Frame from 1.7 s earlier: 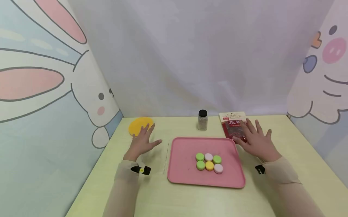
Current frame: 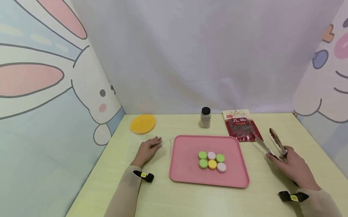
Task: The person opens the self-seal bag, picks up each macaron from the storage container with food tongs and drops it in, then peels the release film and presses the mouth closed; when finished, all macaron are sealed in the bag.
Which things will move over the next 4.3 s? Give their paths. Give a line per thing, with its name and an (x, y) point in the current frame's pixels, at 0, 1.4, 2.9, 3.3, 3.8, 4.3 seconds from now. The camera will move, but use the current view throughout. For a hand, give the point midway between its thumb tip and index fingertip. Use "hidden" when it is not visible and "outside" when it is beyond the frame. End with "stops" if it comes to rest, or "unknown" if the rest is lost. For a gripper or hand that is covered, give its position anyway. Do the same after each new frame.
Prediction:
clear self-seal plastic bag: (153, 154) (153, 152) (155, 151) (155, 151) (156, 148) (154, 146)
left hand: (161, 144) (156, 140) (156, 143) (156, 142) (154, 140) (150, 134)
right hand: (281, 153) (277, 156) (276, 157) (277, 157) (277, 157) (274, 155)

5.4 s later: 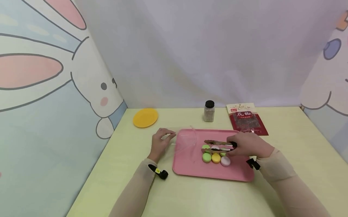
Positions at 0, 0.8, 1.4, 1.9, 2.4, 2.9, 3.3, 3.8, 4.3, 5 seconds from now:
metal food tongs: (224, 146) (219, 139) (191, 137) (194, 134) (184, 142) (185, 143) (190, 139) (202, 135) (232, 144) (225, 159)
green macaron: (206, 148) (200, 136) (177, 137) (179, 133) hidden hidden hidden (172, 146) stops
right hand: (231, 154) (224, 147) (197, 145) (198, 142) (186, 147) (186, 148) (188, 143) (203, 139) (235, 149) (231, 164)

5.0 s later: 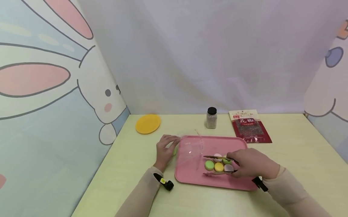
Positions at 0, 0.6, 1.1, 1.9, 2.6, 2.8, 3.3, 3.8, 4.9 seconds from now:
metal food tongs: (228, 166) (227, 166) (226, 163) (230, 156) (226, 147) (215, 145) (195, 147) (193, 150) (192, 150)
green macaron: (209, 165) (210, 164) (209, 161) (211, 152) (207, 143) (198, 143) (180, 147) (178, 150) (178, 151)
right hand: (234, 172) (234, 175) (234, 172) (236, 164) (230, 155) (221, 154) (200, 154) (198, 157) (198, 157)

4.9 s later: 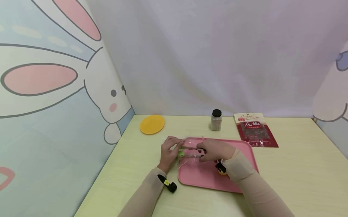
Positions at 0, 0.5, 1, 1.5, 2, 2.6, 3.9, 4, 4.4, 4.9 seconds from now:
metal food tongs: (196, 153) (197, 151) (203, 151) (224, 148) (247, 158) (254, 166) stops
green macaron: (231, 163) (231, 163) (231, 163) (231, 163) (231, 163) (232, 160) (234, 154) stops
right hand: (202, 160) (201, 159) (207, 158) (226, 155) (252, 169) (257, 172) (257, 168) (256, 169) (258, 175) (258, 176)

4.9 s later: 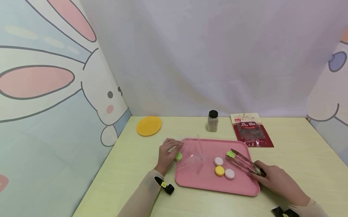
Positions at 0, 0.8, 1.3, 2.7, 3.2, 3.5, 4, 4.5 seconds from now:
metal food tongs: (249, 165) (248, 161) (210, 154) (193, 154) (194, 154) (195, 154) (197, 153) (204, 151)
green macaron: (231, 154) (228, 149) (192, 150) hidden (185, 154) (196, 159) (195, 163) (196, 162)
right hand: (255, 176) (251, 172) (217, 164) (195, 161) (197, 161) (198, 162) (199, 161) (205, 158)

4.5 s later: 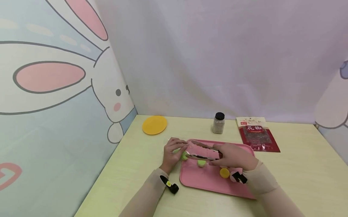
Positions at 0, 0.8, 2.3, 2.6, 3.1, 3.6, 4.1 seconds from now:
metal food tongs: (210, 153) (246, 164) (246, 167) (247, 166) (249, 166) (251, 165) (251, 164)
pale pink macaron: (223, 164) (223, 164) (229, 158) (231, 155) (233, 153) (235, 152) (234, 150)
right hand: (211, 160) (250, 174) (252, 178) (253, 179) (252, 176) stops

